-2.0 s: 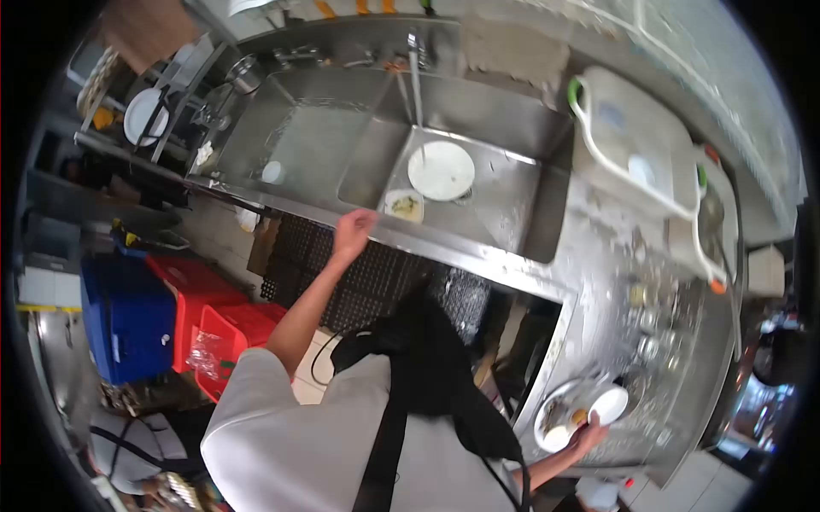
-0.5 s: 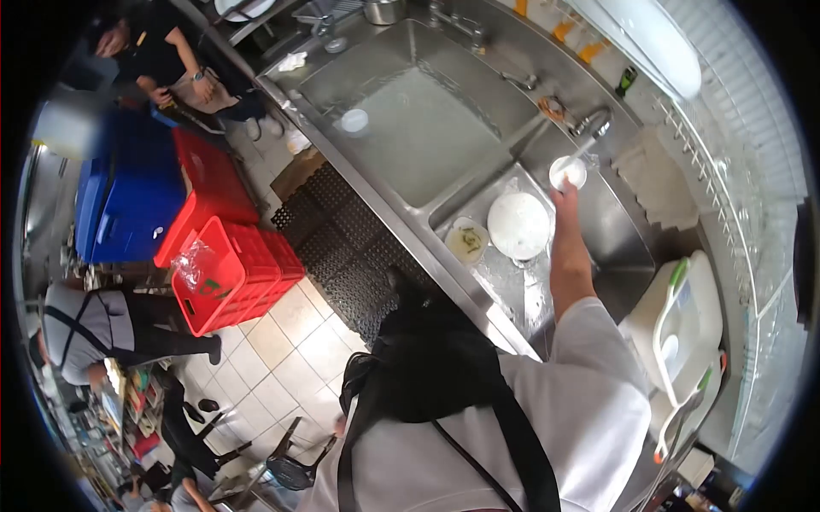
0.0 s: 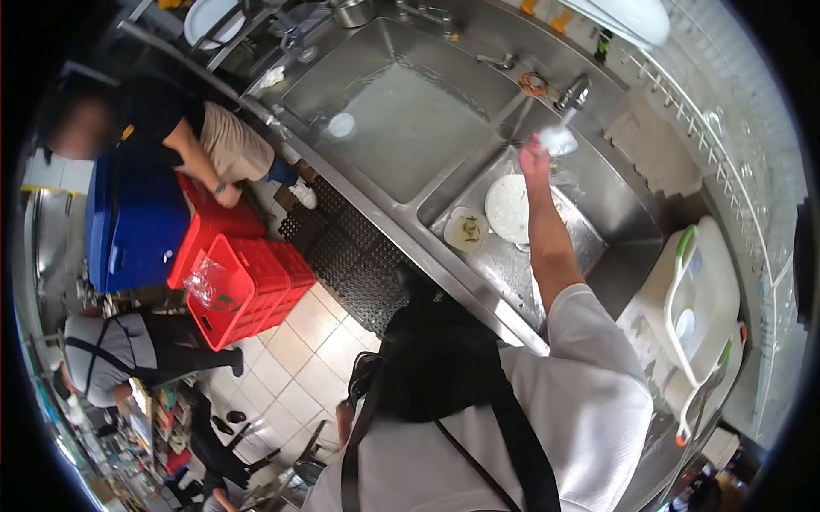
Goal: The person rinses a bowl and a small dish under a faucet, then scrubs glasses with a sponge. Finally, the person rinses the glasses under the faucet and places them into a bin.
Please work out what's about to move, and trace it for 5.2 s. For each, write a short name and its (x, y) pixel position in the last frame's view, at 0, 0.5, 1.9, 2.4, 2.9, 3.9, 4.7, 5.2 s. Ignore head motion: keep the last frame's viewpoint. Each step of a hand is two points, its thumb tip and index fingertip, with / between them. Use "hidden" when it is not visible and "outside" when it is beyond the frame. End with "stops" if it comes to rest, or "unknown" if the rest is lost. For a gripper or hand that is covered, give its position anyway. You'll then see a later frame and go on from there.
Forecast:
white bowl: (556, 141) (688, 251) (684, 275) (684, 275) hidden hidden hidden hidden
white ramekin: hidden hidden (536, 490) (561, 473) (547, 264) (499, 203) (507, 197) (509, 196)
left hand: (350, 396)/(353, 398) (372, 267)/(371, 262) (424, 204)/(416, 187) (421, 210)/(415, 194) (408, 204)/(406, 201) (403, 199)/(402, 193) (403, 201)/(401, 195) unknown
right hand: (548, 141)/(541, 133) (693, 269)/(708, 270) (538, 488)/(538, 501) (579, 478)/(573, 473) (559, 249)/(553, 251) (483, 205)/(503, 191) (494, 206)/(500, 203) (507, 197)/(513, 192)

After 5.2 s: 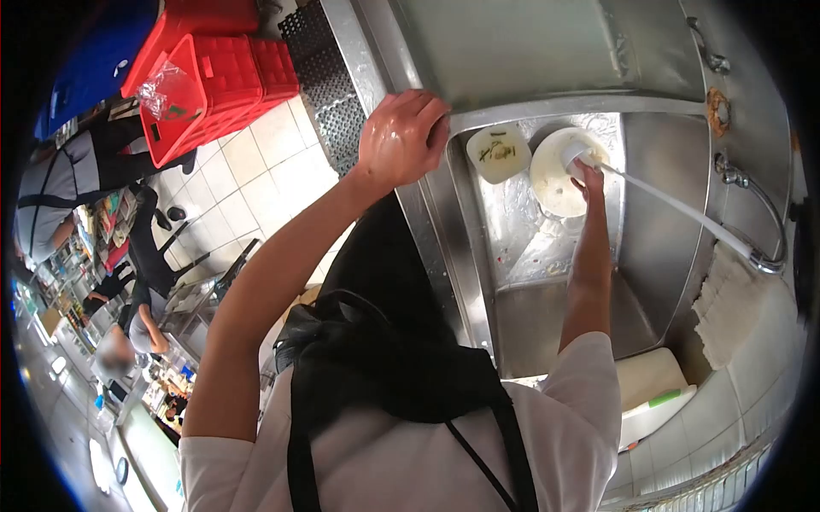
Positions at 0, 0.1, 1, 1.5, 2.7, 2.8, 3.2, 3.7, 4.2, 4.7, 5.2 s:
white ramekin: (577, 156) (577, 159) (560, 175) (563, 183) (570, 185) (573, 182) (566, 157) (593, 165) (599, 172) (590, 169) (594, 177)
right hand: (575, 158)/(583, 154) (573, 157)/(582, 154) (556, 166)/(570, 158) (544, 172)/(572, 175) (580, 167)/(572, 172) (586, 166)/(573, 166) (582, 145)/(575, 143) (618, 170)/(605, 151) (618, 169)/(602, 155) (600, 149)/(595, 148) (596, 158)/(608, 160)

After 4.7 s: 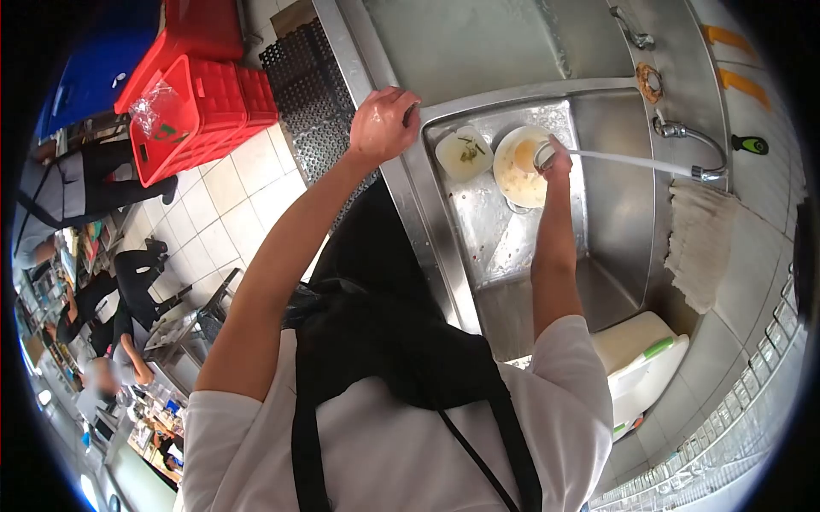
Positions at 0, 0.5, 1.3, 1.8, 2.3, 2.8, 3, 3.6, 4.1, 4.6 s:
white ramekin: (546, 156) (550, 162) (559, 150) (601, 242) hidden hidden hidden hidden hidden hidden
small white sauce bowl: (525, 155) (525, 155) (525, 155) (525, 155) hidden hidden hidden (559, 137) (619, 285) (611, 394)
left hand: (413, 110)/(415, 102) (413, 110)/(415, 102) (413, 109)/(416, 103) (427, 118)/(427, 111) (427, 122)/(426, 112) (415, 113)/(416, 109) (413, 105)/(416, 98) (406, 109)/(410, 102) (415, 117)/(416, 108) (425, 132)/(425, 113)
right hand: (551, 136)/(548, 138) (549, 144)/(561, 146) (562, 129)/(565, 130) (633, 262)/(629, 238) (617, 370)/(618, 369) (655, 330)/(655, 327) (548, 170)/(559, 172) (567, 140)/(569, 137) (629, 312)/(643, 307) (608, 408)/(606, 410)

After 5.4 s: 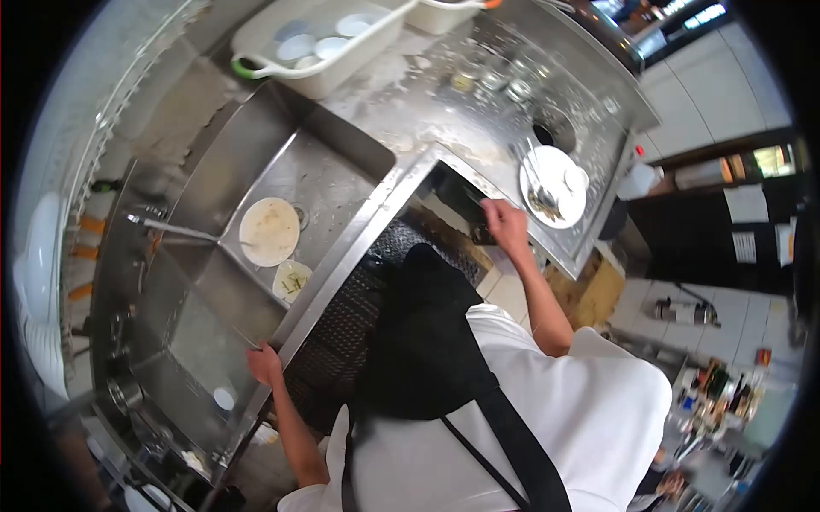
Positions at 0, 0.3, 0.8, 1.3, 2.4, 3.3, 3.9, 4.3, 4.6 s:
bunch of metal cutlery: (533, 177) (533, 177) (533, 147) (532, 127) (267, 244) (271, 241) (237, 238) (332, 187) hidden
left hand: (263, 340)/(253, 350) (262, 340)/(253, 352) (262, 342)/(252, 353) (260, 343)/(252, 353) (239, 330)/(240, 342) (239, 329)/(241, 340) (239, 329)/(242, 340) (245, 329)/(248, 338) (249, 329)/(251, 340)
right hand: (486, 206)/(488, 204) (556, 187)/(557, 185) (525, 152)/(534, 148) (577, 128)/(571, 120) (282, 273)/(280, 269) (276, 245)/(277, 243) (242, 239)/(240, 246) (347, 192)/(339, 193) outside/(449, 2)

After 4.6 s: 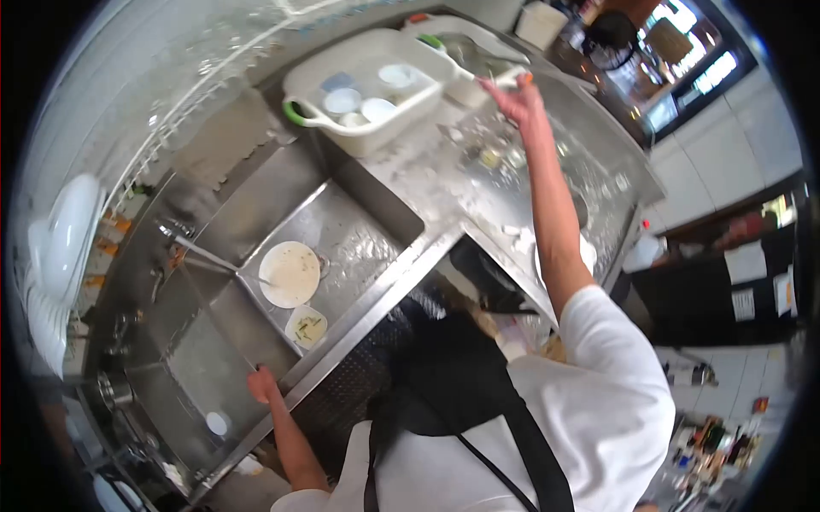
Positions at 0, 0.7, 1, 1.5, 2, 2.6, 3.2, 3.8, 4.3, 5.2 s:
small white cup: hidden (584, 255) (587, 260) (570, 272) (526, 192) (262, 269) (258, 270) (363, 108) hidden hidden
small white dish: (579, 281) (579, 281) (579, 281) (569, 281) (529, 202) (261, 274) (256, 275) (362, 111) hidden hidden
left hand: (261, 364)/(261, 375) (263, 363)/(259, 375) (263, 364)/(258, 377) (261, 366)/(255, 374) (255, 364)/(253, 375) (252, 365)/(250, 375) (249, 362)/(246, 370) stops
right hand: (519, 73)/(491, 84) (595, 251)/(601, 251) (592, 255)/(599, 255) (570, 271)/(577, 267) (526, 191)/(529, 185) (255, 267)/(257, 264) (257, 269)/(254, 267) (372, 103)/(378, 99) (383, 161)/(388, 144) (548, 277)/(563, 268)

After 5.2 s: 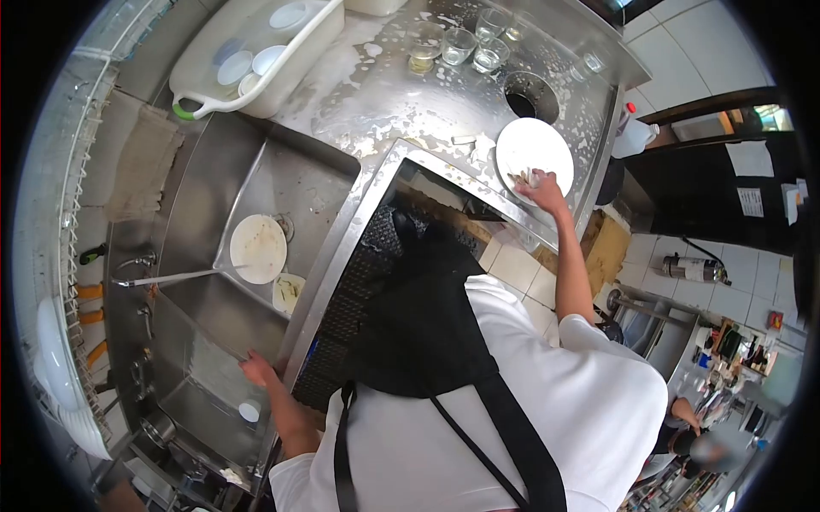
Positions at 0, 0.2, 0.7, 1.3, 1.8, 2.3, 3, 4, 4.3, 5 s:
large white plate: (534, 161) (534, 161) (534, 161) (536, 158) (523, 142) (264, 212) (254, 253) stops
food scraps: (525, 180) (512, 164) (476, 138) hidden hidden hidden hidden hidden hidden hidden
left hand: (250, 349)/(243, 361) (250, 348)/(243, 361) (250, 351)/(244, 361) (249, 349)/(248, 360) (245, 352)/(242, 362) (244, 352)/(244, 363) (241, 350)/(242, 361) (241, 354)/(242, 364) (241, 355)/(242, 365) (199, 298)/(197, 296)
right hand: (518, 187)/(536, 171) (503, 172)/(519, 157) (476, 140)/(472, 124) (546, 133)/(555, 128) (556, 156)/(552, 164) (293, 172)/(296, 164) (259, 234)/(272, 228) (295, 233)/(303, 234) (184, 273)/(185, 276) (282, 266)/(282, 263)

